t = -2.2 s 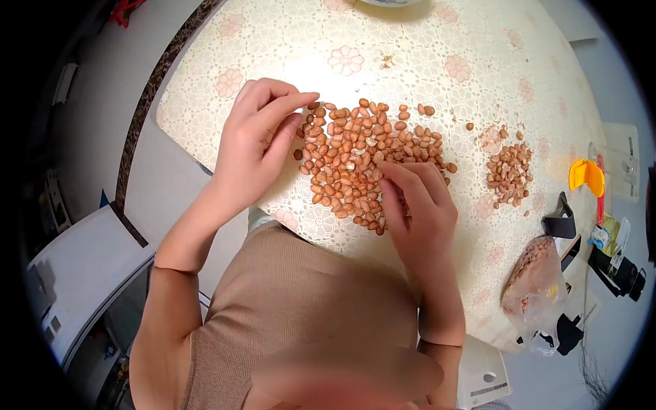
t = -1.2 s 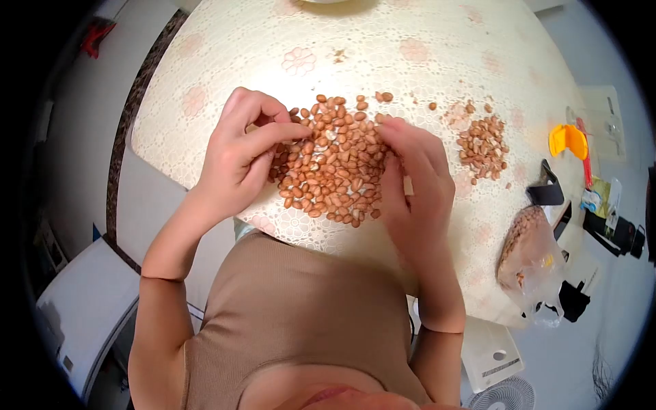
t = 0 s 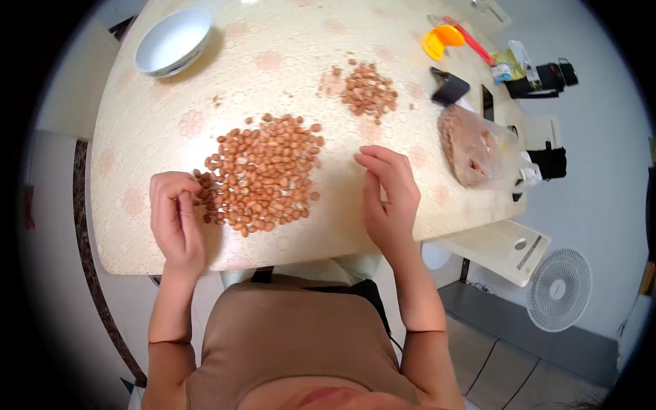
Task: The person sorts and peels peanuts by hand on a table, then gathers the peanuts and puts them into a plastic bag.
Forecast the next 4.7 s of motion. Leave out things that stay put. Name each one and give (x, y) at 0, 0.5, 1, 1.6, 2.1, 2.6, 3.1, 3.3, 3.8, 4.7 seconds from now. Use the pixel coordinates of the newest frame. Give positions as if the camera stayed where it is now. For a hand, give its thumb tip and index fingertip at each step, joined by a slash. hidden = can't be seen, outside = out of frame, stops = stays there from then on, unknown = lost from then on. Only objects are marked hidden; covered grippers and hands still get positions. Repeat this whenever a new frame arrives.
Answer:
clear plastic bag of peanuts: (480, 149) (480, 149) (480, 152) (445, 188) (432, 189) (433, 189) (431, 189) (431, 187) (453, 224) (436, 191)
large pile of peanuts: (261, 172) (261, 172) (261, 172) (261, 172) (261, 172) (284, 173) (293, 169) (287, 174) stops
left hand: (185, 189)/(194, 190) (399, 212)/(414, 162) (466, 137)/(460, 132) (458, 133)/(434, 128) (245, 248)/(184, 197) (282, 205)/(262, 165) (260, 182)/(252, 169) (239, 142)/(234, 141) (515, 210)/(504, 218) (348, 136)/(336, 169)
right hand: (369, 172)/(363, 156) (521, 170)/(547, 181) (535, 169)/(541, 153) (521, 264)/(538, 224) (501, 276)/(519, 237) (501, 274)/(520, 239) (502, 273)/(518, 237) (503, 273)/(517, 236) (501, 284)/(516, 234) (492, 287)/(528, 270)

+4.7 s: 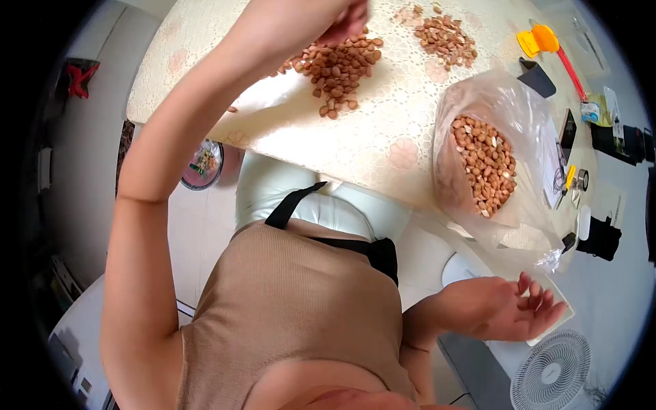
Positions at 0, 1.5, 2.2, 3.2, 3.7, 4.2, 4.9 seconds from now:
left hand: outside/(364, 26) (317, 111)/(318, 109) (313, 112)/(312, 111) (299, 121)/(301, 116) (321, 120)/(337, 99) (439, 29)/(444, 24) (205, 62)/(214, 53)
right hand: (518, 304)/(564, 310) (330, 118)/(336, 104) (343, 111)/(328, 102) (329, 119)/(334, 101) (342, 120)/(355, 88) (366, 128)/(394, 90) (356, 121)/(354, 91)

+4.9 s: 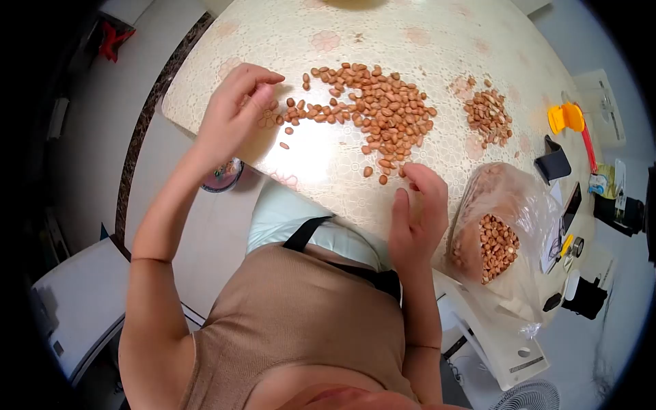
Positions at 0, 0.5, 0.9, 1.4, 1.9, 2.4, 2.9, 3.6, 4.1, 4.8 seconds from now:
clear plastic bag of peanuts: (502, 231) (502, 231) (502, 231) (502, 231) (502, 231) (502, 231) (502, 231) (492, 262) (495, 255) (503, 236)
large pile of peanuts: (381, 111) (382, 106) (381, 117) (375, 107) (389, 113) (402, 105) (462, 167) (462, 167) (462, 167) (387, 127)
left hand: (269, 91)/(276, 80) (354, 186)/(349, 96) (330, 173)/(335, 87) (351, 169)/(345, 84) (383, 175)/(429, 117) (399, 149)/(405, 135) (423, 100)/(406, 97) (511, 285)/(508, 266) (555, 286)/(548, 263) (425, 119)/(433, 121)
right hand: (402, 191)/(410, 168) (374, 178)/(380, 137) (396, 189)/(404, 155) (379, 180)/(379, 140) (411, 182)/(424, 140) (416, 206)/(425, 171) (500, 331)/(537, 355) (508, 326)/(546, 326) (511, 328)/(533, 324) (411, 196)/(445, 164)

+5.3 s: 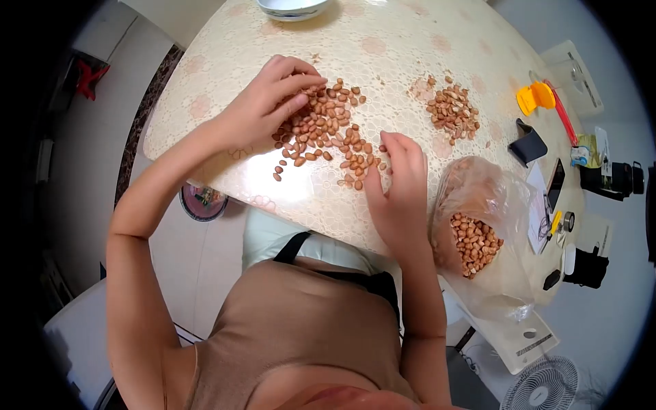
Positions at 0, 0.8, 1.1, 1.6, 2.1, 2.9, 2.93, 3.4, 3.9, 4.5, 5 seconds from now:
clear plastic bag of peanuts: (482, 228) (482, 228) (482, 228) (482, 228) (482, 228) (477, 251) (477, 249) (483, 229) stops
large pile of peanuts: (328, 128) (305, 128) (310, 143) (340, 154) (372, 149) (372, 149) (372, 149) (372, 149) (372, 149) (332, 136) (341, 152)
handful of peanuts: hidden hidden hidden hidden (336, 88) (505, 251) (505, 251) hidden hidden hidden hidden
left hand: (310, 106)/(330, 88) (283, 175)/(288, 84) (319, 180)/(336, 113) (331, 148)/(342, 130) (354, 67)/(358, 80) (503, 265)/(502, 253) (507, 262)/(505, 250) (518, 86)/(478, 146) (255, 95)/(260, 86) (330, 105)/(344, 95) (306, 218)/(332, 119)
right hand: (370, 173)/(384, 138) (349, 159)/(369, 118) (326, 161)/(326, 128) (380, 241)/(377, 217) (491, 299)/(539, 310) (504, 318)/(541, 313) (503, 317)/(539, 313) (492, 322)/(526, 324) (381, 196)/(404, 161) (360, 125)/(354, 99) (374, 169)/(381, 139)

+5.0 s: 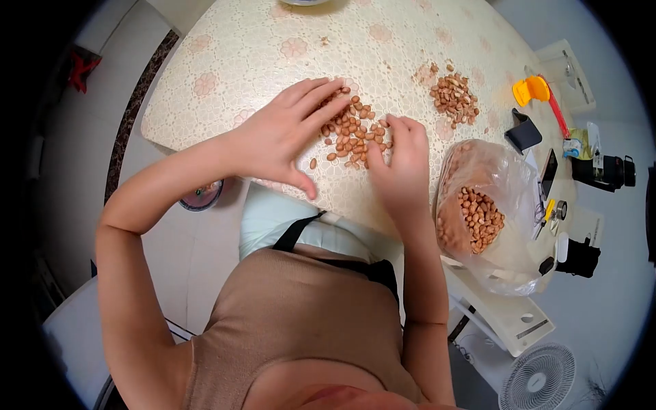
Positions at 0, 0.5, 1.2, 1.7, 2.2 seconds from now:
clear plastic bag of peanuts: (485, 210) (485, 210) (485, 210) (483, 210) (480, 233)
large pile of peanuts: (352, 128) (370, 142) stops
handful of peanuts: hidden (361, 132) (367, 97) (410, 121) hidden
left hand: (316, 194)/(345, 95) (360, 150)/(372, 124) (374, 97)/(380, 94) (441, 101)/(436, 122) (514, 242)/(511, 231)
right hand: (383, 146)/(390, 118) (397, 166)/(395, 143) (458, 261)/(464, 237) (510, 270)/(548, 285) (516, 288)/(544, 281)

